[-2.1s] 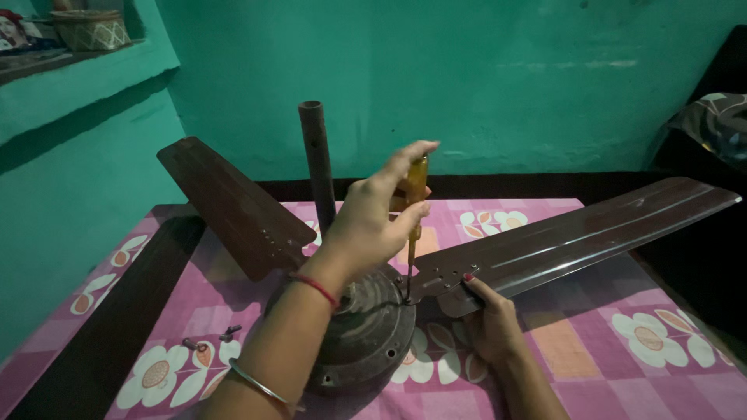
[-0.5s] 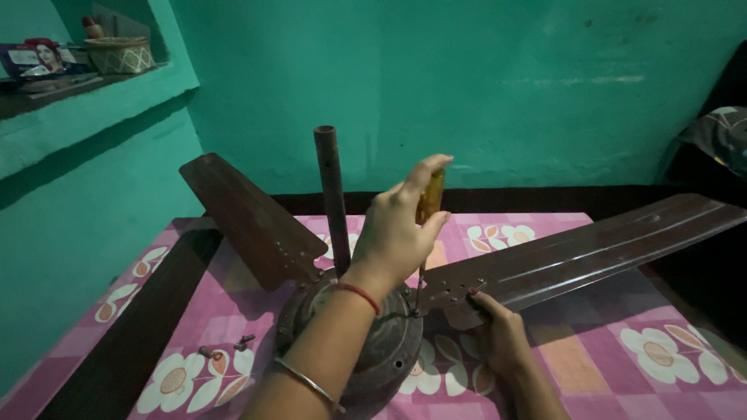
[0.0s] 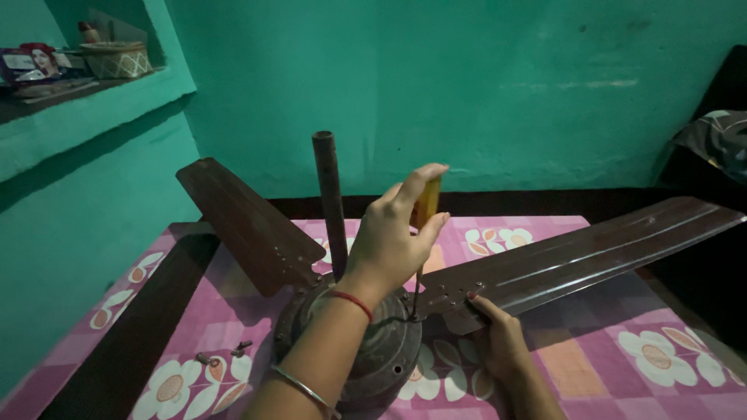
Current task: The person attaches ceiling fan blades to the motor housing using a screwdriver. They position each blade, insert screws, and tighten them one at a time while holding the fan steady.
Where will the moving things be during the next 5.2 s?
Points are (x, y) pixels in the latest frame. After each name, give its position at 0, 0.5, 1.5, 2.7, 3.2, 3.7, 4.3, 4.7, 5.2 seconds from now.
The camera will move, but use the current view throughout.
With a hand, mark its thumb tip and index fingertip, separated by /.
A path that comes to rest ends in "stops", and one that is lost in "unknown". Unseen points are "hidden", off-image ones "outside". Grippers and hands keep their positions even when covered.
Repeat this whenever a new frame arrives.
yellow-handled screwdriver: (424, 243) (423, 240) (429, 238) (422, 240) (428, 240) (417, 248) (421, 249) (416, 258) (420, 258)
brown ceiling fan with downrod and blades: (353, 338) (353, 338) (351, 339) (336, 338) (334, 344) (329, 348) (336, 345) stops
left hand: (448, 216)/(442, 167) (443, 214)/(440, 163) (460, 222)/(445, 166) (363, 290)/(351, 293) (363, 299)/(349, 292) (360, 301)/(344, 299) (350, 316)/(349, 292) (285, 211)/(274, 193) (336, 141)/(352, 175)
right hand: (478, 297)/(465, 298) (478, 295)/(465, 295) (492, 281)/(496, 281) (418, 203)/(430, 177) (423, 193)/(448, 176) (406, 198)/(433, 174) (416, 209)/(431, 172) (406, 212)/(423, 179) (416, 216)/(424, 177)

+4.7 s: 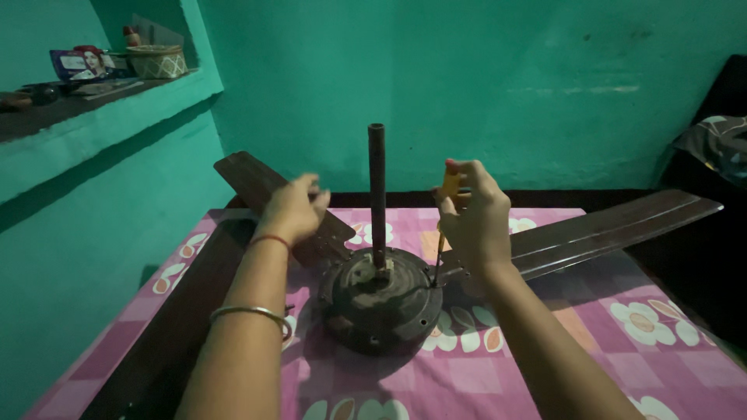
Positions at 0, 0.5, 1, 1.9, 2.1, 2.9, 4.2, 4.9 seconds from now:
left hand: (328, 193)/(316, 179) (382, 131)/(391, 160) (382, 140)/(386, 159) (387, 248)/(383, 261) stops
right hand: (436, 189)/(450, 163) (444, 193)/(451, 161) (451, 181)/(461, 159) (440, 187)/(443, 144) (431, 191)/(445, 155) (440, 193)/(448, 147) stops

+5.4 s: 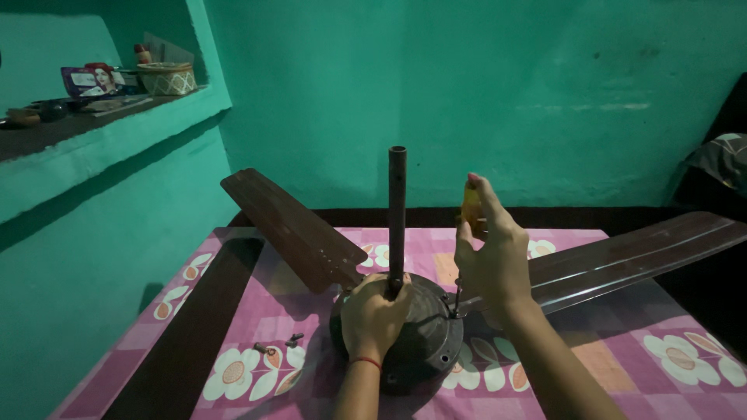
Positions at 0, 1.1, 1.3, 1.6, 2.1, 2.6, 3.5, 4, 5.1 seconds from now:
right hand: (458, 221)/(471, 169) (454, 224)/(473, 176) (461, 225)/(482, 167) (454, 225)/(473, 173) (452, 226)/(473, 173) (453, 228)/(473, 176) (463, 232)/(491, 167) (465, 233)/(494, 167) (466, 240)/(493, 170)

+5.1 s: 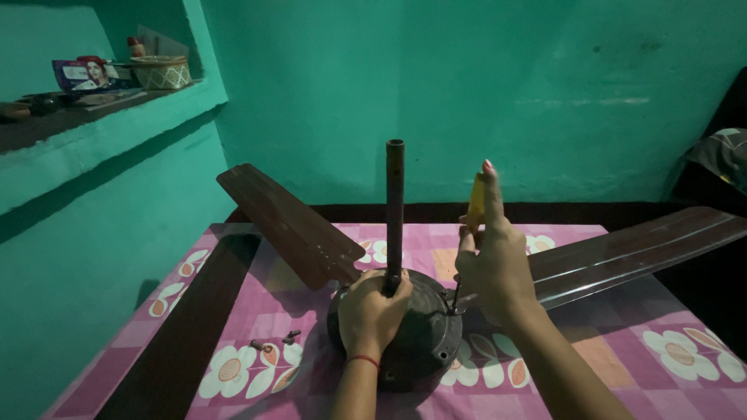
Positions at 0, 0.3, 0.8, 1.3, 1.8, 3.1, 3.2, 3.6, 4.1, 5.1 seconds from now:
yellow-handled screwdriver: (469, 238) (470, 239) (469, 241) (469, 240) (472, 239) (493, 296) (484, 307) (476, 316) (432, 316) (282, 316)
left hand: (405, 274)/(403, 287) (404, 273)/(402, 291) (405, 273)/(403, 294) (405, 273)/(402, 288) (403, 272)/(401, 289) (404, 272)/(402, 286) (404, 271)/(400, 285) (405, 270)/(400, 286) (411, 282)/(396, 287) (237, 315)/(236, 309)
right hand: (466, 235)/(494, 163) (458, 234)/(490, 165) (456, 233)/(486, 168) (455, 233)/(485, 172) (455, 235)/(498, 171) (463, 289)/(462, 280) (453, 305)/(464, 298) (453, 317)/(466, 330) (396, 328)/(402, 326) (267, 321)/(262, 319)

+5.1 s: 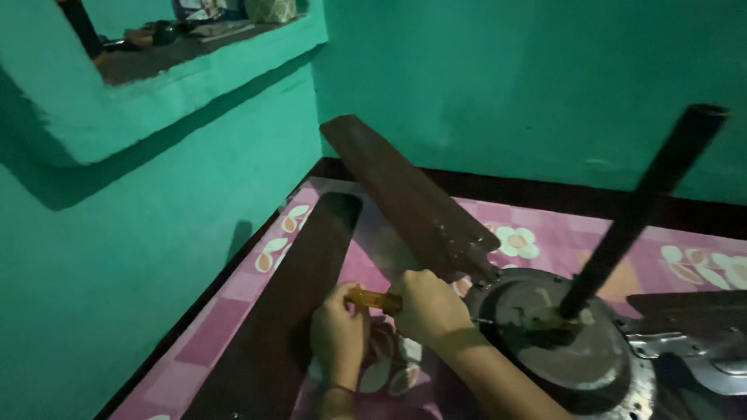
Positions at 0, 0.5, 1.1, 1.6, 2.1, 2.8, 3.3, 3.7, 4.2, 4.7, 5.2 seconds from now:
yellow-handled screwdriver: (414, 308) (418, 309) (499, 321) (711, 352) (730, 271) (740, 269) (730, 268) (725, 264) (725, 267) (734, 270) (727, 264)
left hand: (360, 292)/(358, 284) (358, 302)/(364, 284) (421, 291)/(414, 259) (717, 388)/(681, 319) outside/(728, 224) (745, 271)/outside (746, 261)/outside (740, 254)/outside (739, 259)/outside outside outside
right hand: (398, 310)/(391, 306) (403, 314)/(401, 306) (479, 335)/(480, 324) (699, 366)/(683, 343) (709, 336)/(704, 263) (636, 391)/(635, 312) outside/(643, 319) outside/(640, 322) outside/(643, 321) outside/(645, 320) (671, 413)/(632, 320)

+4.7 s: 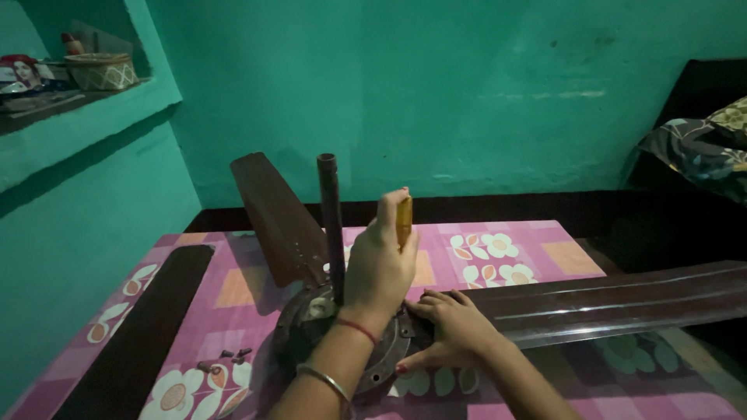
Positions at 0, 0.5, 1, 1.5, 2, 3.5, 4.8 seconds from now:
yellow-handled screwdriver: (403, 251) (403, 248) (408, 232) (423, 233) (408, 238) stops
left hand: (417, 231)/(401, 191) (424, 227)/(412, 182) (428, 226)/(411, 180) (424, 229)/(434, 182) (430, 225)/(417, 178) stops
right hand: (404, 380)/(412, 300) (430, 365)/(406, 302) (428, 348)/(408, 300) (457, 383)/(429, 287) (469, 383)/(422, 299) (492, 328)/(485, 310) (489, 312)/(488, 306)

